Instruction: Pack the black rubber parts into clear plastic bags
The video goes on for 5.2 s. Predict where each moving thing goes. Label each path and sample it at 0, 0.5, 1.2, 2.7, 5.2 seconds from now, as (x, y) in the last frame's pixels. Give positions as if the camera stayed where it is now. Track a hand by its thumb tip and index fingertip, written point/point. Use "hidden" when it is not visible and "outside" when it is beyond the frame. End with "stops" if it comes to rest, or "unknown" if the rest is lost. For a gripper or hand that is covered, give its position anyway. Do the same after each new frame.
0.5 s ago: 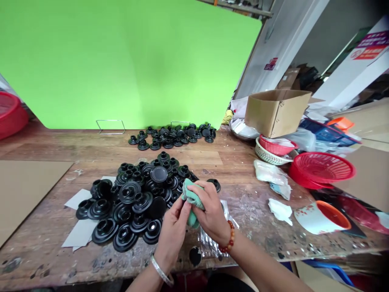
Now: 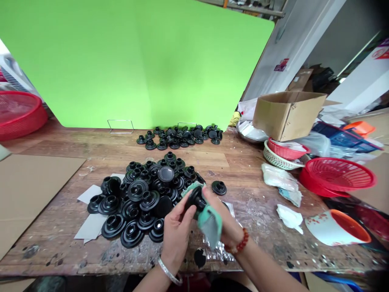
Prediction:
green wiping cloth: (208, 217) (205, 218) (248, 193) stops
black rubber part: (196, 200) (192, 204) (122, 173) (123, 182) (123, 182)
black rubber part: (219, 188) (219, 188) (219, 188) (217, 186) (205, 191)
left hand: (196, 207)/(194, 192) (193, 205)/(196, 196) (121, 172)/(117, 166) (169, 197)/(171, 193) (200, 238)/(206, 243)
right hand: (204, 185)/(194, 194) (206, 191)/(197, 201) (238, 176)/(244, 187) (218, 185)/(215, 179) unknown

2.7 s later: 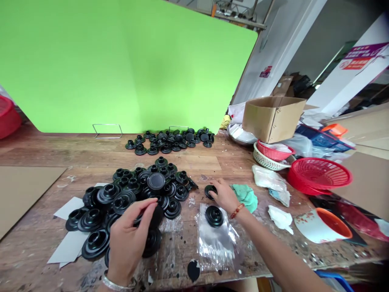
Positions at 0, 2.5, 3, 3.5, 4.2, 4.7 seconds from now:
green wiping cloth: (246, 196) (246, 196) (246, 196) (246, 196) (240, 198) (184, 236)
black rubber part: (210, 191) (198, 197) stops
black rubber part: hidden hidden (175, 145) (187, 156) (187, 221) (177, 243)
left hand: (159, 209)/(161, 204) (194, 250)/(199, 255) unknown

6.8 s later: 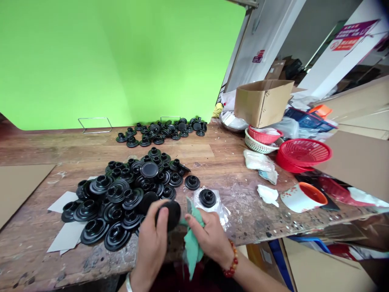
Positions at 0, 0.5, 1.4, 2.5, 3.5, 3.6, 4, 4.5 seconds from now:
green wiping cloth: (193, 239) (238, 183) (241, 185) stops
black rubber part: (168, 215) (121, 168) (118, 186) stops
clear plastic bag: hidden hidden (209, 224) (191, 222) (180, 230) (178, 226) (179, 235) (170, 250)
left hand: (164, 207)/(169, 201) (142, 168)/(130, 160) (203, 220)/(207, 210) (181, 211)/(179, 220) (184, 224)/(185, 215) (170, 214)/(176, 201) (179, 217)/(179, 219) (172, 218)/(171, 232)
right hand: (188, 213)/(191, 227) (236, 181)/(242, 176) (211, 194)/(208, 189) (194, 210)/(193, 202) (195, 207)/(194, 212) (191, 213)/(193, 220) (185, 218)/(188, 219) (184, 214)/(190, 233)

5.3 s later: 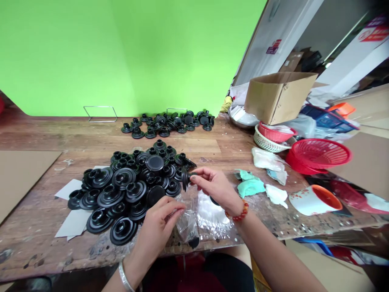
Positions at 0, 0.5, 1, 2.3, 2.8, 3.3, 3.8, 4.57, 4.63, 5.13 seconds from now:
black rubber part: (186, 178) (185, 200) (183, 206) (191, 230) (212, 162) stops
clear plastic bag: (187, 217) (186, 236) (177, 241) (185, 233) (212, 163) (217, 161) stops
clear plastic bag: hidden hidden hidden hidden (172, 230) (177, 221) (181, 212) (173, 229) (174, 227) (181, 232)
left hand: (181, 210)/(187, 211) (181, 204)/(180, 209) (179, 201)/(176, 203) (179, 207)/(175, 208) (163, 196)/(178, 194) (168, 197)/(179, 188) (177, 206)/(177, 210) (171, 205)/(168, 222) (168, 203)/(165, 221) (182, 212)/(180, 220)
right hand: (190, 179)/(189, 177) (190, 202)/(189, 204) (189, 213)/(192, 212) (196, 203)/(189, 206) (218, 163)/(211, 163) (172, 218)/(170, 210) (186, 205)/(185, 197) (179, 218)/(179, 216) (181, 211)/(181, 213) (191, 165)/(189, 163)

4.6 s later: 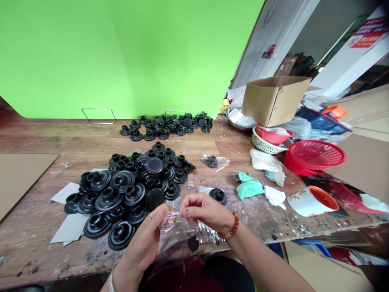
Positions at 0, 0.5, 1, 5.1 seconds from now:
black rubber part: (190, 165) (191, 166) (189, 187) (197, 218)
clear plastic bag: (174, 230) (181, 235) (176, 219) (200, 270)
left hand: (168, 205)/(165, 224) (182, 214)/(181, 222) (176, 210)/(175, 215) (188, 212)/(186, 215)
right hand: (182, 213)/(182, 215) (191, 167)/(189, 164) (191, 195)/(186, 188) (205, 222)/(199, 215)

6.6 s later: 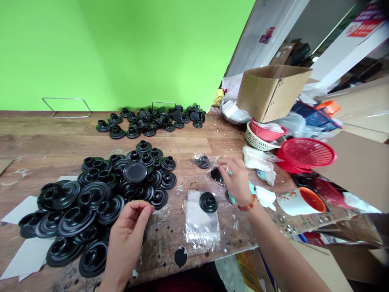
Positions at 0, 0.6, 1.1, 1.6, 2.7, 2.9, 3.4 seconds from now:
black rubber part: (158, 198) (158, 198) (158, 198) (158, 198) (158, 198) (161, 190) (161, 198)
clear plastic bag: (202, 221) (202, 221) (196, 231) (182, 237) (122, 258) (129, 246) (163, 236)
left hand: (151, 206)/(150, 208) (185, 229)/(189, 225) (183, 227)/(188, 225) (171, 222)/(174, 220) (130, 228)/(130, 244) (143, 228)/(146, 234) (163, 232)/(170, 234)
right hand: (219, 167)/(217, 167) (202, 219)/(200, 224) (204, 214)/(200, 220) (180, 234)/(178, 216) (160, 194)/(162, 216) (168, 182)/(158, 177) (166, 198)/(168, 193)

